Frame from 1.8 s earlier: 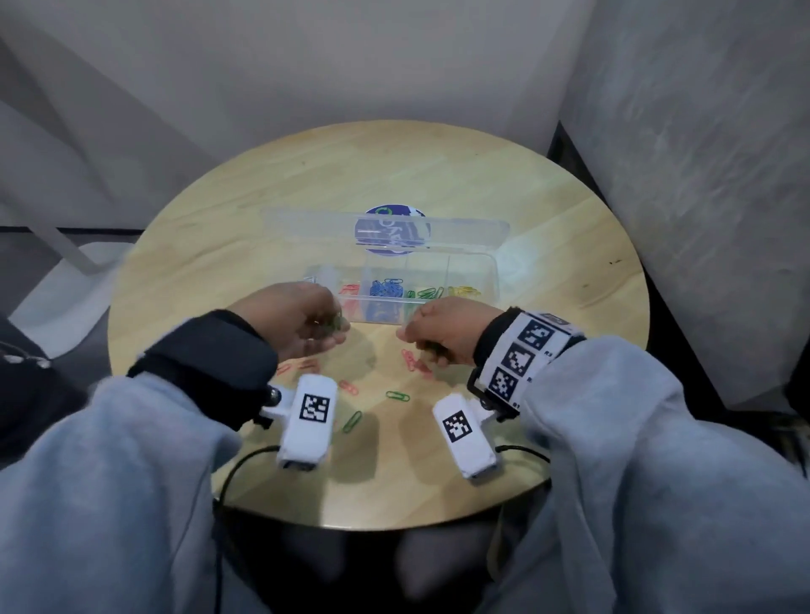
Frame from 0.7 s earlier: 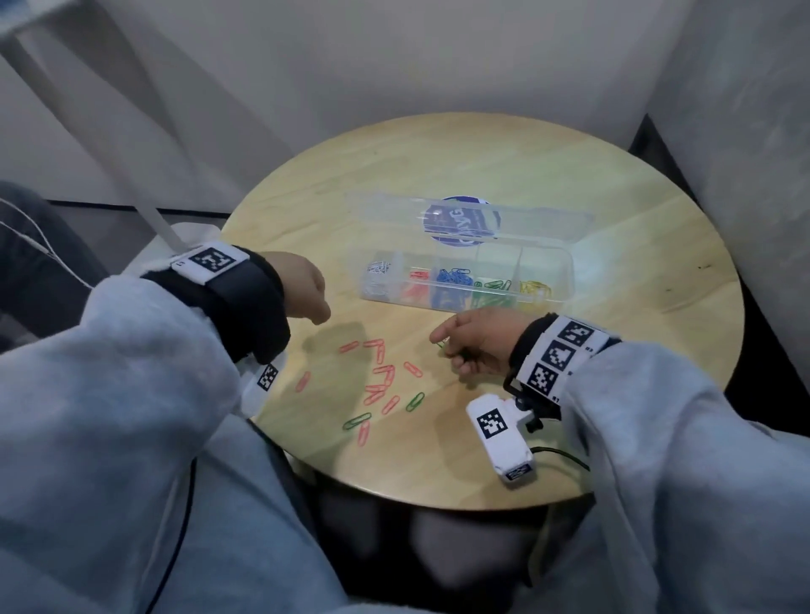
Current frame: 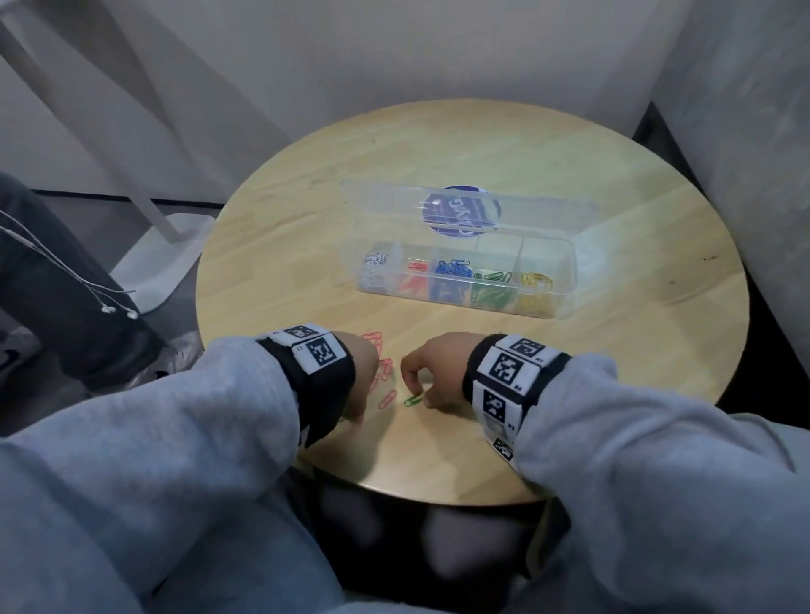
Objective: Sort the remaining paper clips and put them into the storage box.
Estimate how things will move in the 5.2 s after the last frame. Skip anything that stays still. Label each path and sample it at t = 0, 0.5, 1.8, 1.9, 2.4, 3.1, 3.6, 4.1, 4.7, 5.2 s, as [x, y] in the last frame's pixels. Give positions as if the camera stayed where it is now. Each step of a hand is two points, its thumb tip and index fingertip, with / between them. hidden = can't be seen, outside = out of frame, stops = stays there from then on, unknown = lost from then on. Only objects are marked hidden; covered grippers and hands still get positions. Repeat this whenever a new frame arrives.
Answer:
bunch of red paper clips: [381, 368] [381, 368] [381, 368] [381, 368] [381, 368] [381, 368] [381, 368] [381, 368] [381, 368] [400, 309]
bunch of red paper clips: [488, 345] [488, 345] [488, 345] [488, 345] [488, 345] [488, 345] [477, 355] [483, 357] [486, 342] [499, 318]
left hand: [358, 419]/[352, 403] [355, 416]/[348, 398] [504, 219]/[511, 225] [505, 220]/[511, 219] [392, 331]/[386, 323] [377, 354]/[367, 330] [394, 346]/[381, 330] [388, 350]/[370, 337] [396, 346]/[389, 344] [402, 301]/[422, 272]
right hand: [429, 394]/[418, 394] [437, 391]/[432, 396] [556, 274]/[537, 273] [557, 283]/[538, 283] [513, 344]/[505, 343] [483, 356]/[472, 334] [483, 351]/[475, 351] [478, 361]/[492, 363] [489, 349]/[481, 353] [490, 316]/[483, 315]

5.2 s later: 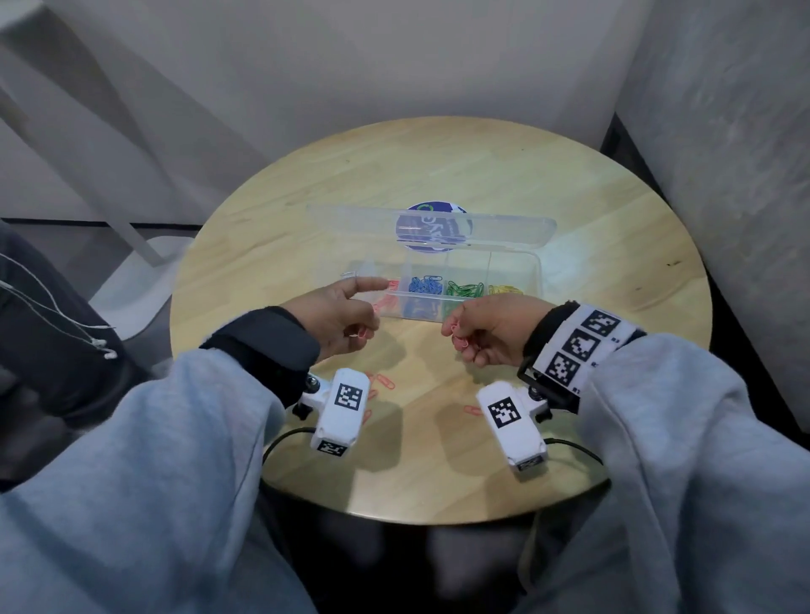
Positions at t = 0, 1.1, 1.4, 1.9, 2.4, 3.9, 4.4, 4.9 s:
left hand: [371, 320]/[390, 292] [351, 304]/[348, 314] [366, 368]/[345, 362] [369, 392]/[356, 388] [374, 394]/[365, 392] [266, 346]/[250, 362] [285, 404]/[275, 406] [295, 411]/[280, 411]
right hand: [459, 332]/[450, 332] [468, 382]/[491, 373] [465, 385]/[487, 377] [473, 394]/[484, 387] [464, 413]/[478, 407] [395, 373]/[402, 359] [383, 390]/[371, 372] [386, 386]/[383, 381]

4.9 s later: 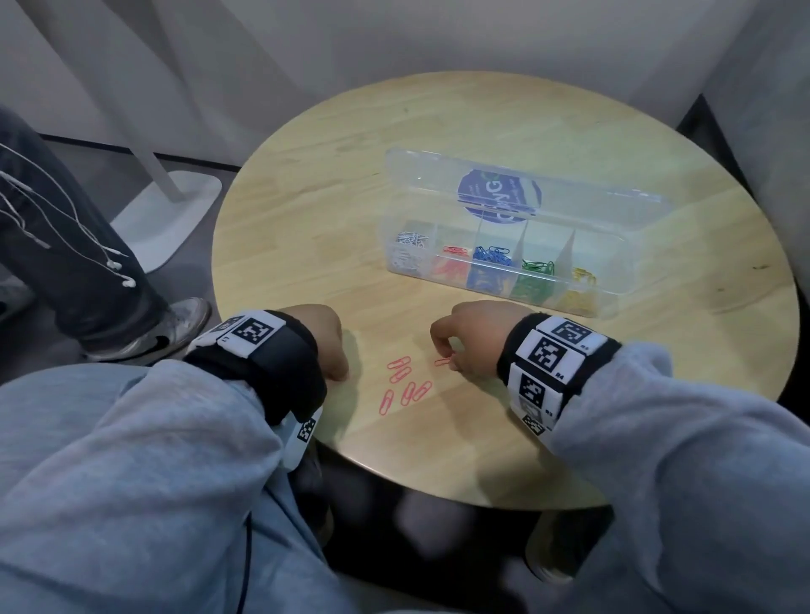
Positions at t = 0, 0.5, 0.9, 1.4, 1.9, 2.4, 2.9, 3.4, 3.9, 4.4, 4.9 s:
bunch of red paper clips: hidden hidden [367, 316] [367, 304] [367, 291] [366, 279] [351, 273] [370, 290] [388, 305] [405, 319] [451, 232]
bunch of red paper clips: hidden hidden [520, 337] [511, 339] [502, 340] [493, 342] [461, 366] [431, 389] [478, 364] [530, 336] [548, 285]
left hand: [346, 373]/[329, 370] [366, 375]/[353, 370] [383, 307]/[382, 313] [407, 352]/[398, 346] [400, 368]/[393, 370] [371, 266]/[371, 267] [358, 255]/[360, 263] [399, 341]/[371, 339] [381, 389]/[377, 387] [406, 311]/[403, 317] [456, 221]/[448, 224]
right hand: [448, 359]/[445, 353] [489, 332]/[499, 335] [509, 322]/[486, 310] [477, 367]/[473, 356] [483, 376]/[489, 376] [479, 330]/[468, 325] [449, 350]/[440, 347] [430, 392]/[430, 387] [482, 382]/[483, 387] [513, 320]/[518, 320] [517, 271]/[529, 267]

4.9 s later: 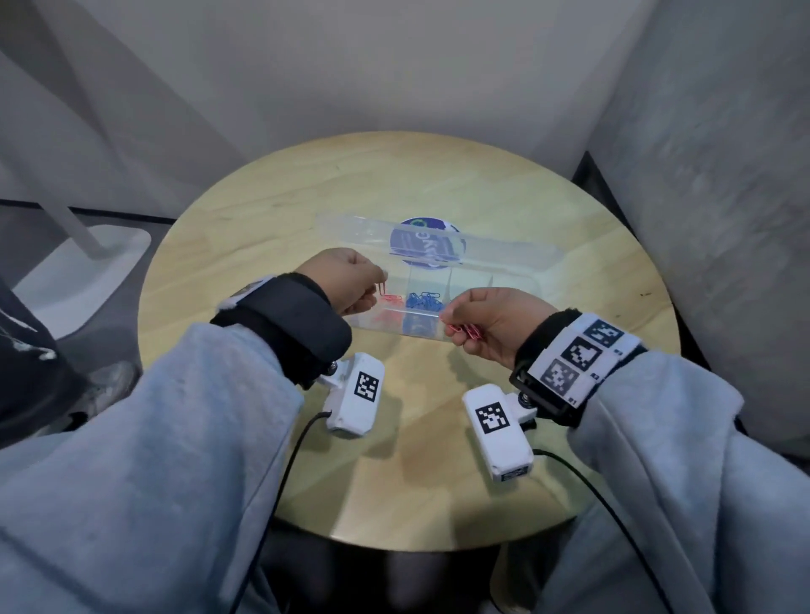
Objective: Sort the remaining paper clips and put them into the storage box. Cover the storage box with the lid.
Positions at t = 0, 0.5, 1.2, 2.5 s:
clear plastic storage box with hinged lid: [430, 285] [430, 285] [413, 287] [417, 345]
bunch of red paper clips: [468, 330] [440, 292] [382, 300] [382, 300]
left hand: [385, 275]/[376, 280] [343, 243]/[355, 241] [314, 237]/[343, 201] [332, 361]/[355, 306]
right hand: [443, 318]/[452, 314] [421, 281]/[427, 280] [471, 258]/[450, 252] [500, 372]/[487, 330]

